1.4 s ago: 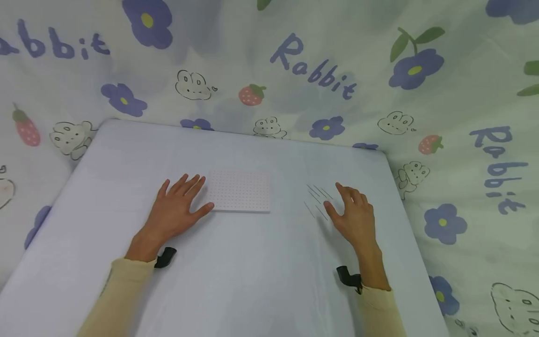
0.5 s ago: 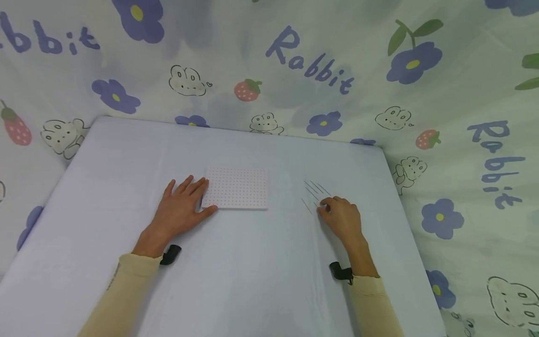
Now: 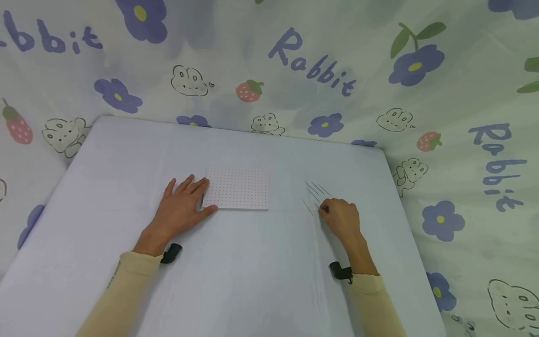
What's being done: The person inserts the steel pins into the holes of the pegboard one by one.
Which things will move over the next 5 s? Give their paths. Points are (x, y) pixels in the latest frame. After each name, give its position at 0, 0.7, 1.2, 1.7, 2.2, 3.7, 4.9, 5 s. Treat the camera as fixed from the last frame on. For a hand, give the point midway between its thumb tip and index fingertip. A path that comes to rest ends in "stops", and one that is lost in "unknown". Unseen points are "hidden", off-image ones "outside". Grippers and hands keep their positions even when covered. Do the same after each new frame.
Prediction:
thin steel pin: (318, 209) (318, 208) (318, 208) (318, 201) (307, 188) (253, 179) stops
right hand: (312, 212) (313, 211) (313, 211) (311, 206) (299, 191) (245, 181) stops

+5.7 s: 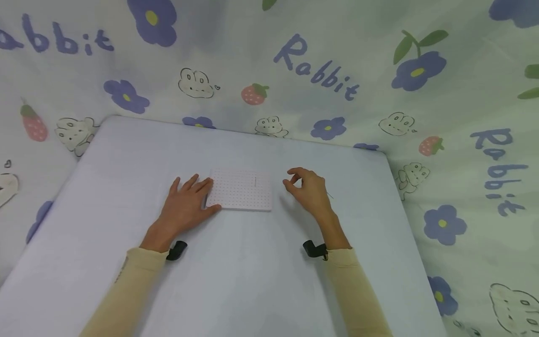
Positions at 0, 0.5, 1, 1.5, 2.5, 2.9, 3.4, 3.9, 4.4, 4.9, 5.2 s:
thin steel pin: (310, 208) (310, 208) (310, 208) (309, 205) (307, 204) (304, 201) (284, 184) (267, 181) (259, 186) stops
right hand: (277, 178) (300, 190) (303, 205) (301, 208) (302, 209) (299, 207) (278, 187) (260, 185) (253, 186) stops

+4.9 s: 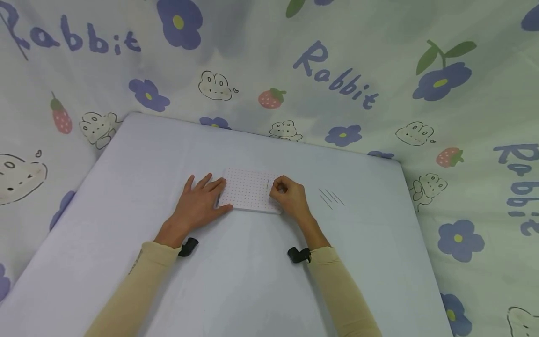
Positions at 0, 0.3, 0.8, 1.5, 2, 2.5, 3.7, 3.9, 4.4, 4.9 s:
thin steel pin: (326, 201) (326, 201) (326, 201) (326, 201) (326, 201) (326, 201) (326, 201) (326, 201) (324, 200) (308, 185)
right hand: (264, 190) (264, 191) (263, 194) (270, 192) (305, 186) (323, 197) (317, 201) (317, 201) (317, 201) (301, 187)

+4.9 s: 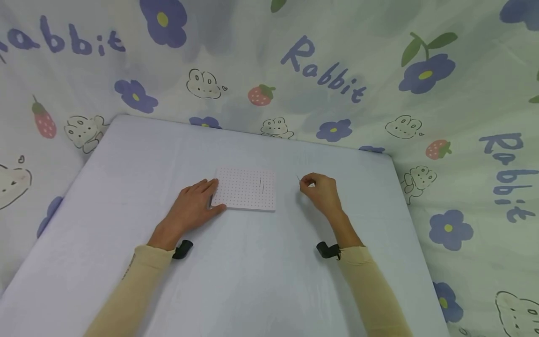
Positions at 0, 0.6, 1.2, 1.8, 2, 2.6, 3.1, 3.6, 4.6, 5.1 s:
thin steel pin: (300, 182) (275, 175) (268, 179) (266, 187) stops
right hand: (293, 184) (267, 177) (260, 182) (259, 187) (258, 188) (258, 192) (267, 187) (305, 184) (315, 194) (316, 195)

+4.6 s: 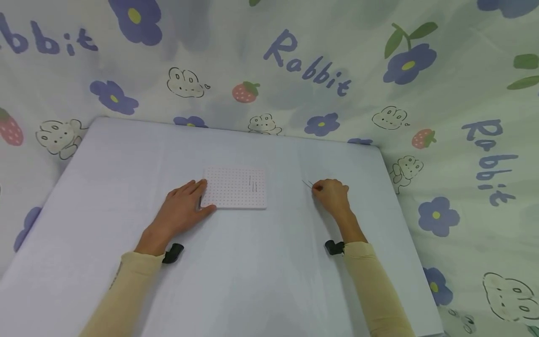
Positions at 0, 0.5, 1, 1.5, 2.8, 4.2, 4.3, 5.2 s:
thin steel pin: (309, 186) (310, 187) (309, 187) (301, 181) (260, 191) stops
right hand: (305, 190) (305, 191) (306, 193) (294, 188) (252, 195) (262, 192) (267, 190) (308, 186)

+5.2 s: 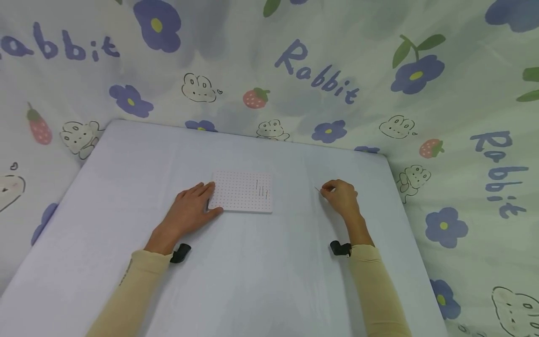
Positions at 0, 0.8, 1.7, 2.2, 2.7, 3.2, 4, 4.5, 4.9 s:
thin steel pin: (320, 191) (320, 192) (318, 193) (316, 195) (313, 198) (292, 190) (273, 191) (269, 195) (270, 197)
right hand: (314, 191) (312, 193) (312, 193) (311, 196) (310, 199) (287, 190) (265, 192) (262, 196) (264, 197)

